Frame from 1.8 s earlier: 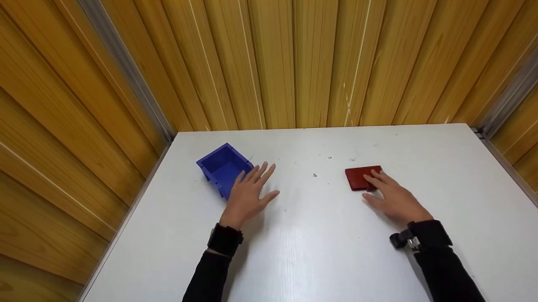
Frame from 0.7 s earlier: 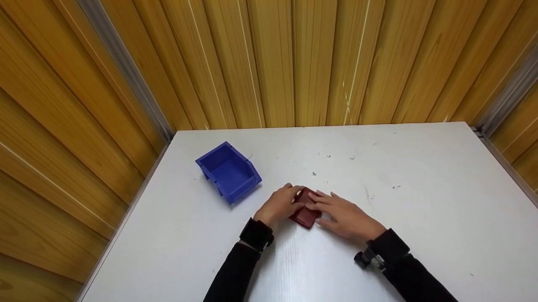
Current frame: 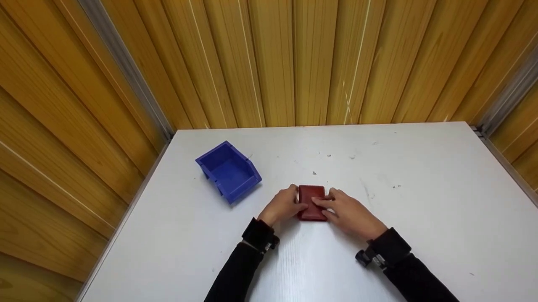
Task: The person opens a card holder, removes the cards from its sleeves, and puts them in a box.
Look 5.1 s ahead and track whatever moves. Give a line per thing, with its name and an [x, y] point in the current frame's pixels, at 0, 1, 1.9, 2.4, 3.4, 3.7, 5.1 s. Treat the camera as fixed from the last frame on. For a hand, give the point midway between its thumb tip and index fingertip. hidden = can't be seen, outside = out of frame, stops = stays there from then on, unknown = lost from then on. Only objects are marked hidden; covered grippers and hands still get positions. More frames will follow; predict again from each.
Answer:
red card holder: [312, 203] [320, 197] [323, 198] [323, 199] [319, 200] [313, 204] [312, 203]
left hand: [308, 202] [322, 194] [326, 196] [325, 196] [317, 195] [309, 200] [329, 205]
right hand: [323, 209] [329, 201] [333, 203] [335, 204] [347, 207] stops

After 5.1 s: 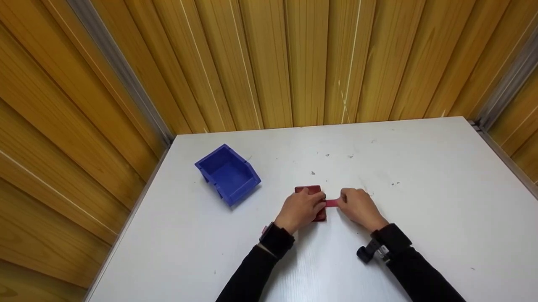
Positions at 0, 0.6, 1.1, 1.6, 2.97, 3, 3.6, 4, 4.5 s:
left hand: [328, 204] [315, 193] [286, 197] [286, 196] [306, 202] [307, 202] [310, 197] stops
right hand: [348, 206] [348, 205] [354, 204] [356, 203] [324, 203] stops

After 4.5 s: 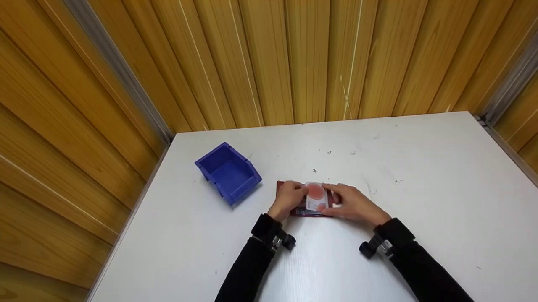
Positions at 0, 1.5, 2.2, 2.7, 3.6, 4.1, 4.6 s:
white card with red circles: [316, 196] [314, 197] [306, 197] [301, 196] [298, 189] [295, 177] [285, 173]
left hand: [314, 193] [312, 195] [305, 194] [300, 193] [296, 187] [293, 176] [282, 171]

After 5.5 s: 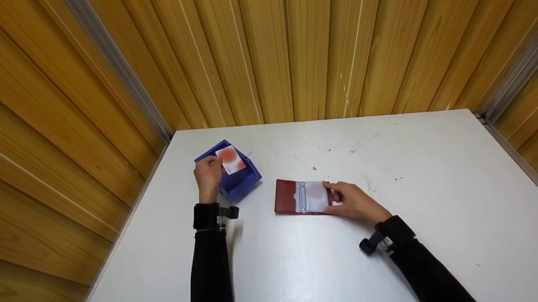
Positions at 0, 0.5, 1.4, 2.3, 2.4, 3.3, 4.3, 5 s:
white card with red circles: [230, 159] [228, 163] [235, 173] [236, 177] [237, 177] hidden [232, 183] [232, 183]
left hand: [226, 161] [222, 164] [234, 171] [233, 173] [235, 174] [233, 169] [299, 202] [300, 196]

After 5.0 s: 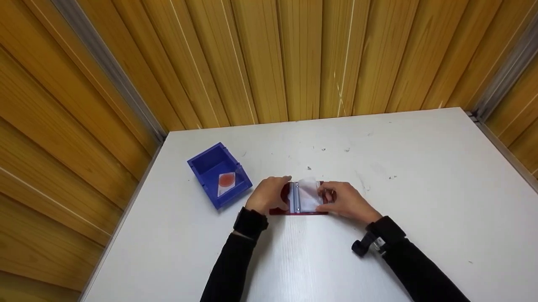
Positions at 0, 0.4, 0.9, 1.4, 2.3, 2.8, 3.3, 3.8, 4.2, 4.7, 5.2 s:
left hand: [294, 196] [294, 193] [308, 186] [299, 198] [291, 205] [300, 193] [305, 189] stops

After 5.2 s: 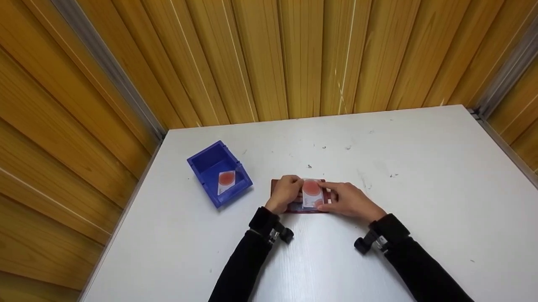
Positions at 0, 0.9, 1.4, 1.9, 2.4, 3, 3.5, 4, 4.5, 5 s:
white card with red circles: [312, 193] [300, 192] [292, 185] [282, 175] [236, 160] [220, 167] [227, 173] [230, 178] stops
left hand: [310, 187] [298, 185] [289, 179] [278, 168] [229, 156] [214, 163] [224, 170] [230, 175] stops

